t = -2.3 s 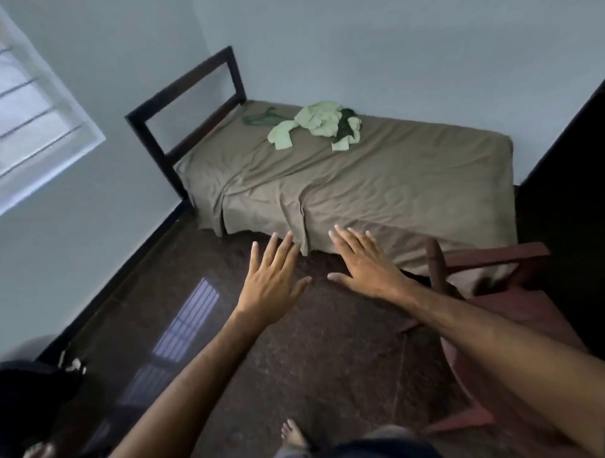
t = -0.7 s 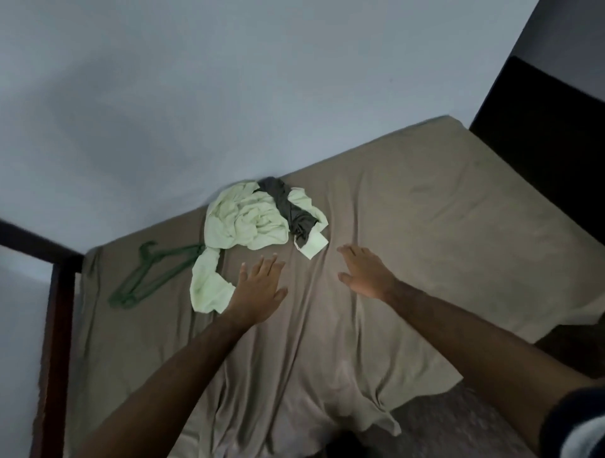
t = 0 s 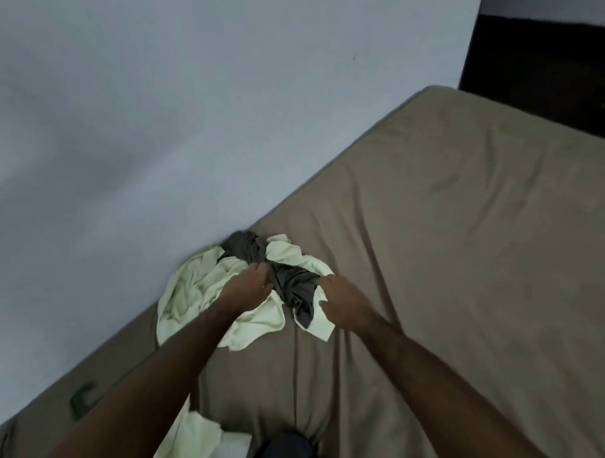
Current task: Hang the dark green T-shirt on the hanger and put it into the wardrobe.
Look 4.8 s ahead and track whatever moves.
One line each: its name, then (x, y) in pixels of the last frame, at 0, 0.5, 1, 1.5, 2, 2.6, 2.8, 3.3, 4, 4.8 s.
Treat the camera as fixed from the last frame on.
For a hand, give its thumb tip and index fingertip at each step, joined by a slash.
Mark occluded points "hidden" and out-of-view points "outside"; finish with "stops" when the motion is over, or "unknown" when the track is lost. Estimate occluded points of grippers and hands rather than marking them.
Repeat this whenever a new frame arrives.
dark green T-shirt: (282, 274) (284, 268) (453, 339) outside outside outside outside outside outside outside
left hand: (271, 285)/(266, 272) (271, 280)/(271, 259) (329, 271)/(335, 255) (325, 420)/(353, 427) (345, 393)/(357, 385) outside outside outside outside/(290, 442) outside
right hand: (320, 299)/(320, 284) (314, 262)/(311, 266) (539, 392)/(494, 392) outside outside outside outside outside outside outside

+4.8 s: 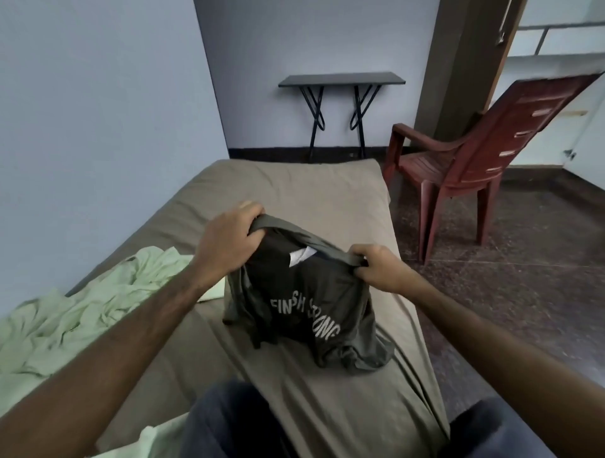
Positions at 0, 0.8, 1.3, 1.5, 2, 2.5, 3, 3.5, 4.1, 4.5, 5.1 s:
dark green T-shirt: (302, 297) (277, 208) (271, 135) (275, 95) (360, 75) (353, 74) (273, 83) (253, 71) (261, 94) (254, 105) (283, 233)
left hand: (263, 228)/(261, 225) (174, 85)/(206, 89) outside outside outside outside outside outside outside outside (186, 148)/(192, 142)
right hand: (361, 273)/(353, 270) (347, 47)/(304, 42) outside outside outside outside outside outside outside outside (332, 123)/(333, 132)

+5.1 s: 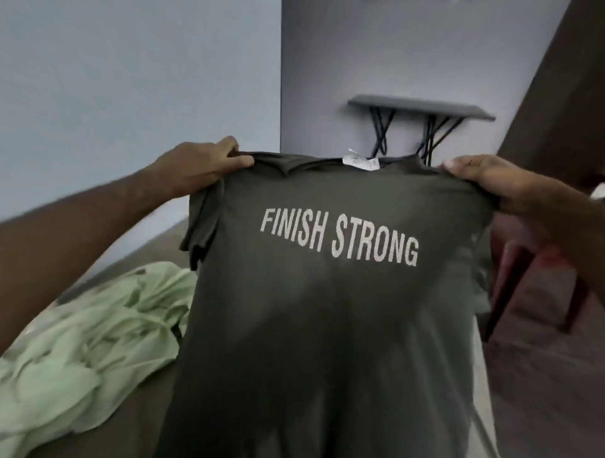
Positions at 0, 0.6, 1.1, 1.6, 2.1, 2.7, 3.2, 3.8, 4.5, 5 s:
dark green T-shirt: (331, 302) (325, 304) (347, 334) outside outside hidden hidden hidden hidden hidden
left hand: (234, 170)/(244, 162) (267, 251)/(273, 246) (339, 360)/(349, 334) (197, 448)/(203, 409) (167, 455)/(189, 425) outside outside outside unknown
right hand: (438, 172)/(433, 183) (373, 258)/(389, 272) (419, 299)/(426, 288) outside/(386, 421) outside outside outside outside outside outside

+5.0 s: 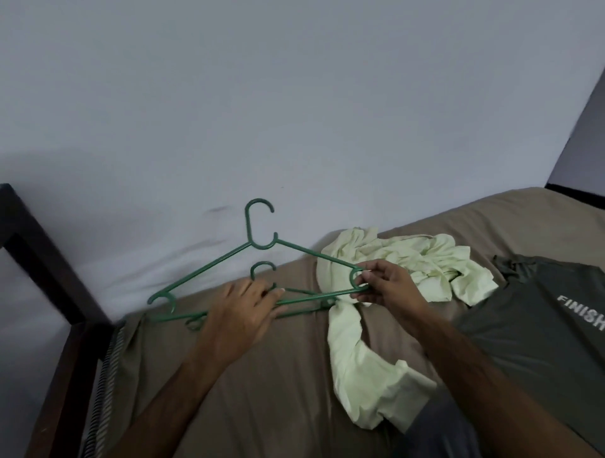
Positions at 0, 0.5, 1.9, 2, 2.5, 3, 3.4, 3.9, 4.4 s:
dark green T-shirt: (548, 340) (548, 340) outside outside outside outside outside outside outside
green plastic hanger: (262, 269) (480, 243) outside outside outside outside outside outside outside
left hand: (281, 302)/(277, 290) (421, 221)/(428, 218) outside outside outside outside outside outside/(585, 266) (596, 273)/outside
right hand: (365, 275)/(358, 273) outside outside outside outside outside outside outside outside

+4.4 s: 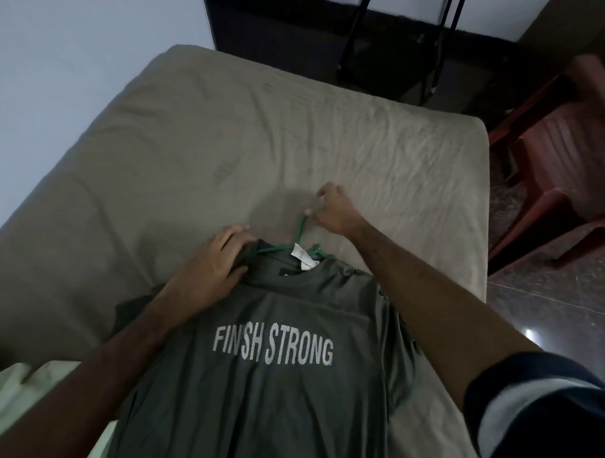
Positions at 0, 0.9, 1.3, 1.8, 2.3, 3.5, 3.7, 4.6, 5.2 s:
dark green T-shirt: (265, 364) (320, 444) hidden hidden hidden hidden hidden hidden hidden
green plastic hanger: (298, 247) (374, 215) hidden hidden hidden hidden hidden hidden hidden
left hand: (242, 270)/(250, 243) (273, 254)/(258, 254) unknown
right hand: (307, 214)/(319, 201) (392, 251)/(398, 243) unknown

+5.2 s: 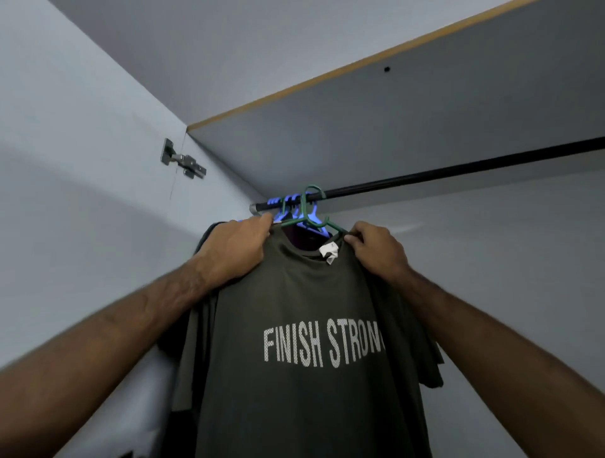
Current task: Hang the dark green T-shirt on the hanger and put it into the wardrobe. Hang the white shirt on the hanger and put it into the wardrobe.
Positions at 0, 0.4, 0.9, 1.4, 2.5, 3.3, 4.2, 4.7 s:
dark green T-shirt: (307, 354) (314, 317) (312, 311) (318, 341) hidden hidden hidden hidden
green plastic hanger: (309, 221) (317, 210) (323, 223) (331, 227) hidden hidden hidden hidden
left hand: (266, 229)/(262, 230) (286, 216)/(290, 204) (296, 221)/(303, 212) (306, 336)/(299, 304) unknown
right hand: (348, 236)/(351, 240) (329, 234)/(335, 224) (314, 257)/(321, 248) (315, 334)/(322, 296) unknown

